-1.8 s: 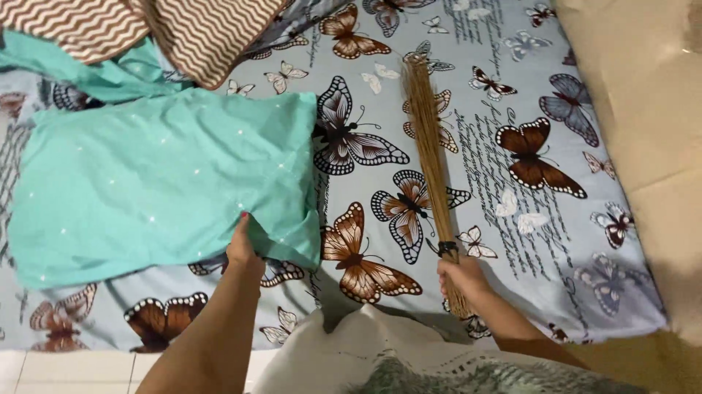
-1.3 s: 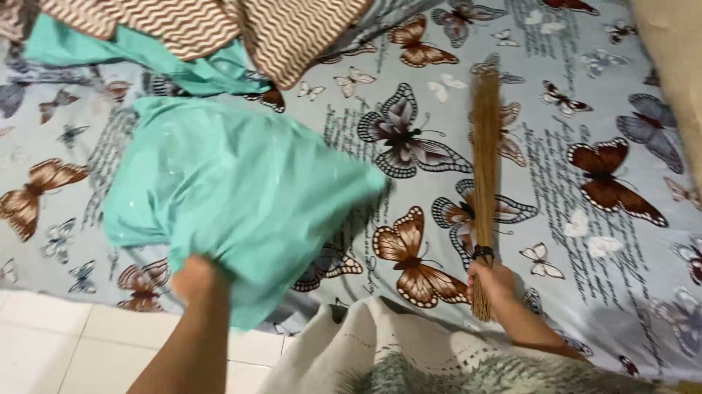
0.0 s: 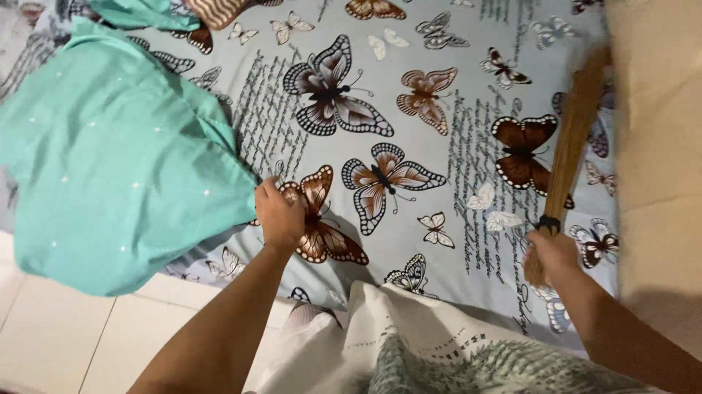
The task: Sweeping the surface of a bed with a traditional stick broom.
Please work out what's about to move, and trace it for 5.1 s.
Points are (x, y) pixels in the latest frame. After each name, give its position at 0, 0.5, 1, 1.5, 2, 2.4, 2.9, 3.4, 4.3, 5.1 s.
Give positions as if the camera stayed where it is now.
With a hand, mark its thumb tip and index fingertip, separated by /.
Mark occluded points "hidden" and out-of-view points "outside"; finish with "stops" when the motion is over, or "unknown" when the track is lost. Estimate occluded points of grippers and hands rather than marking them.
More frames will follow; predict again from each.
brown stick broom: (567, 164) (498, 113) (377, 152) (525, 133) (444, 107) (292, 100) (267, 80) (233, 78) (233, 78) (269, 74)
turquoise pillow: (121, 164) (121, 164) (121, 164) (121, 164) (121, 164) (121, 164) (121, 164) (134, 148) outside outside
left hand: (293, 196)/(276, 179) (303, 212)/(280, 189) (291, 220)/(267, 200) (316, 214)/(295, 194) (284, 209)/(262, 191) (184, 206)/(183, 228) (84, 167)/(63, 160) (18, 162)/outside outside (125, 136)/(86, 132)
right hand: (526, 236)/(532, 242) (480, 179)/(487, 183) (451, 203)/(457, 199) (523, 219)/(528, 218) (439, 170)/(444, 178) (343, 172)/(350, 172) (312, 147)/(326, 126) (224, 116)/(229, 97) (8, 59)/(13, 28) (326, 149)/(343, 134)

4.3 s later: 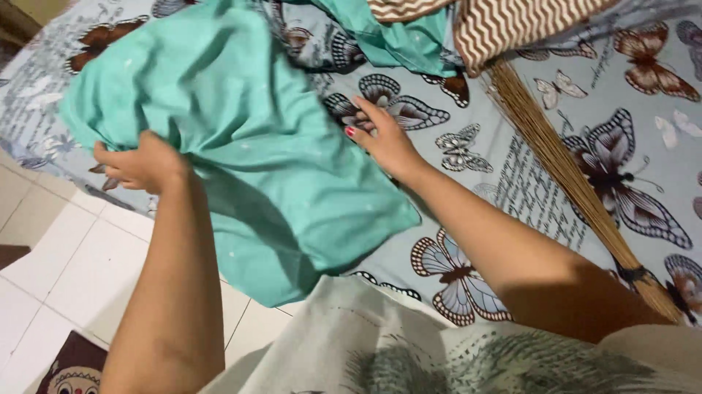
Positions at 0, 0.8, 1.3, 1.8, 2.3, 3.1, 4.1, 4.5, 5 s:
brown stick broom: (576, 188) (612, 182) (579, 274) outside (584, 340) outside outside outside outside
turquoise pillow: (236, 148) (351, 215) stops
left hand: (148, 139)/(93, 143) (398, 208)/(359, 199) (440, 233)/(403, 216) (454, 228)/(418, 207) (460, 225)/(422, 200) (579, 287)/(541, 265) (620, 282)/(585, 247) (661, 300)/(627, 275) (633, 313)/(596, 292)
right hand: (349, 135)/(353, 102) (627, 260)/(645, 245) (657, 309)/(631, 275) outside outside/(621, 347) outside/(700, 338) outside outside outside

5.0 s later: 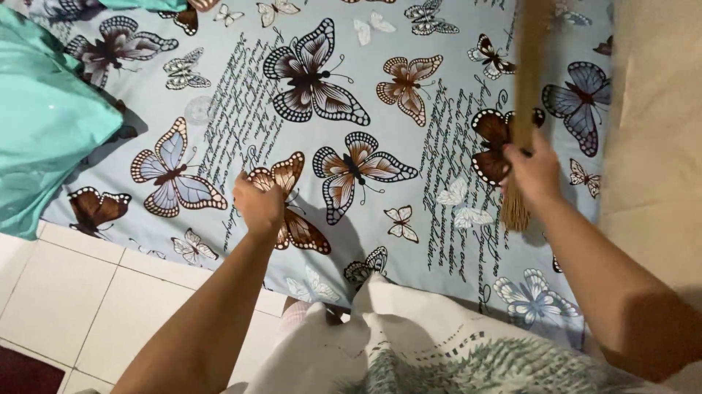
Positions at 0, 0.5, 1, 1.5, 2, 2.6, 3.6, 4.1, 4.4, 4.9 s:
brown stick broom: (524, 104) (466, 55) (339, 124) (545, 160) (311, 272) (493, 173) (482, 89) (208, 173) (235, 138) (494, 166)
left hand: (275, 188)/(243, 173) (317, 172)/(285, 149) (312, 172)/(283, 167) (304, 140)/(252, 99) (292, 117)/(247, 66) (254, 135)/(189, 100) (188, 174)/(138, 162) (146, 129)/(101, 115) (167, 99)/(126, 77) outside
right hand: (505, 148)/(524, 124) (459, 86)/(472, 60) (412, 157)/(402, 142) (518, 208)/(526, 211) (375, 299)/(368, 274) (472, 201)/(484, 185) (460, 121)/(470, 115) (275, 181)/(253, 160) (305, 175)/(300, 155) (464, 207)/(469, 202)

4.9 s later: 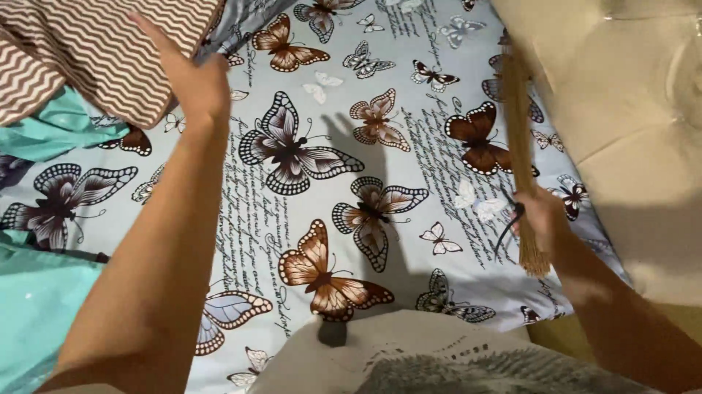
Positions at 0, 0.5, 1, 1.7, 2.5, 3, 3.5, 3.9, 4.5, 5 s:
brown stick broom: (520, 153) (357, 265) (528, 139) (405, 300) (449, 194) (407, 200) (483, 124) (298, 196) (385, 224) (491, 153)
left hand: (218, 66)/(130, 12) (336, 190)/(307, 185) (364, 207)/(314, 201) (397, 221)/(347, 214) (352, 254)/(301, 254) (335, 245)/(283, 248) (335, 229)/(289, 227) (276, 232)/(227, 230) (292, 201)/(244, 194) (325, 203)/(276, 189)
right hand: (512, 198)/(510, 192) (446, 272)/(420, 259) (547, 195)/(540, 182) (509, 297)/(483, 276) (485, 241)/(473, 220) (493, 240)/(477, 209) (482, 161)/(483, 144) (350, 217)/(328, 193) (468, 254)/(454, 236) (488, 187)/(487, 172)

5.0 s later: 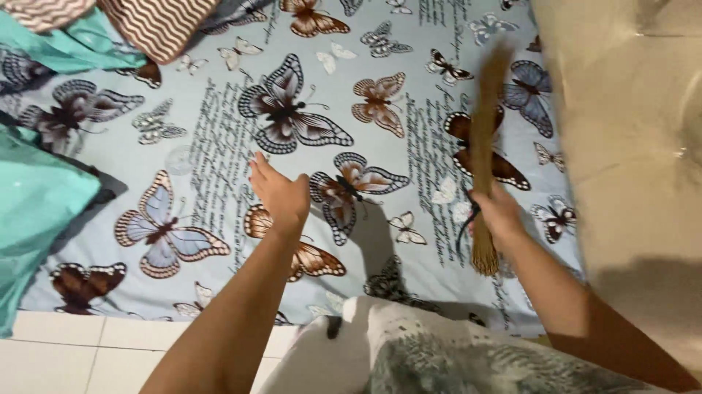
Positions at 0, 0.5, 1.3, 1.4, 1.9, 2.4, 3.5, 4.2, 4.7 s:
brown stick broom: (483, 159) (253, 227) (478, 180) (432, 175) (307, 218) (463, 184) (411, 133) (330, 159) (419, 108)
left hand: (301, 176)/(254, 152) (207, 128)/(129, 95) (279, 205)/(214, 182) (291, 205)/(226, 189) (273, 167)/(206, 136) (266, 188)/(216, 149) (184, 191)/(144, 173) (260, 210)/(215, 197) (278, 171)/(231, 156)
right hand: (472, 193)/(476, 178) (324, 269)/(315, 231) (474, 211)/(478, 200) (440, 218)/(447, 199) (378, 266)/(369, 241) (450, 217)/(453, 214) (422, 181)/(432, 153) (376, 176)/(353, 156) (453, 148)/(450, 125)

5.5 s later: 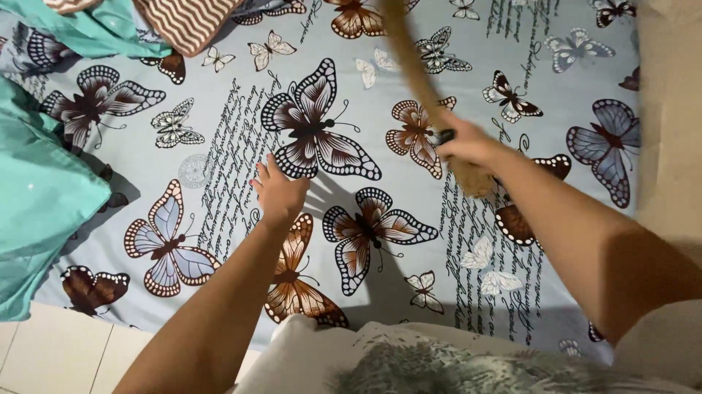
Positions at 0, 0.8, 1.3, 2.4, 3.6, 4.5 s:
brown stick broom: (422, 88) (413, 200) (221, 352) (558, 298) (558, 256) (476, 210)
left hand: (306, 181)/(267, 154) (263, 231)/(192, 205) (219, 271)/(151, 253) (353, 246)/(318, 199) (361, 249)/(313, 215) (323, 252)/(273, 219)
right hand: (442, 155)/(439, 109) (418, 265)/(439, 229) (315, 343)/(289, 328) (520, 355)/(556, 339) (529, 319)/(553, 295) (480, 280)/(495, 246)

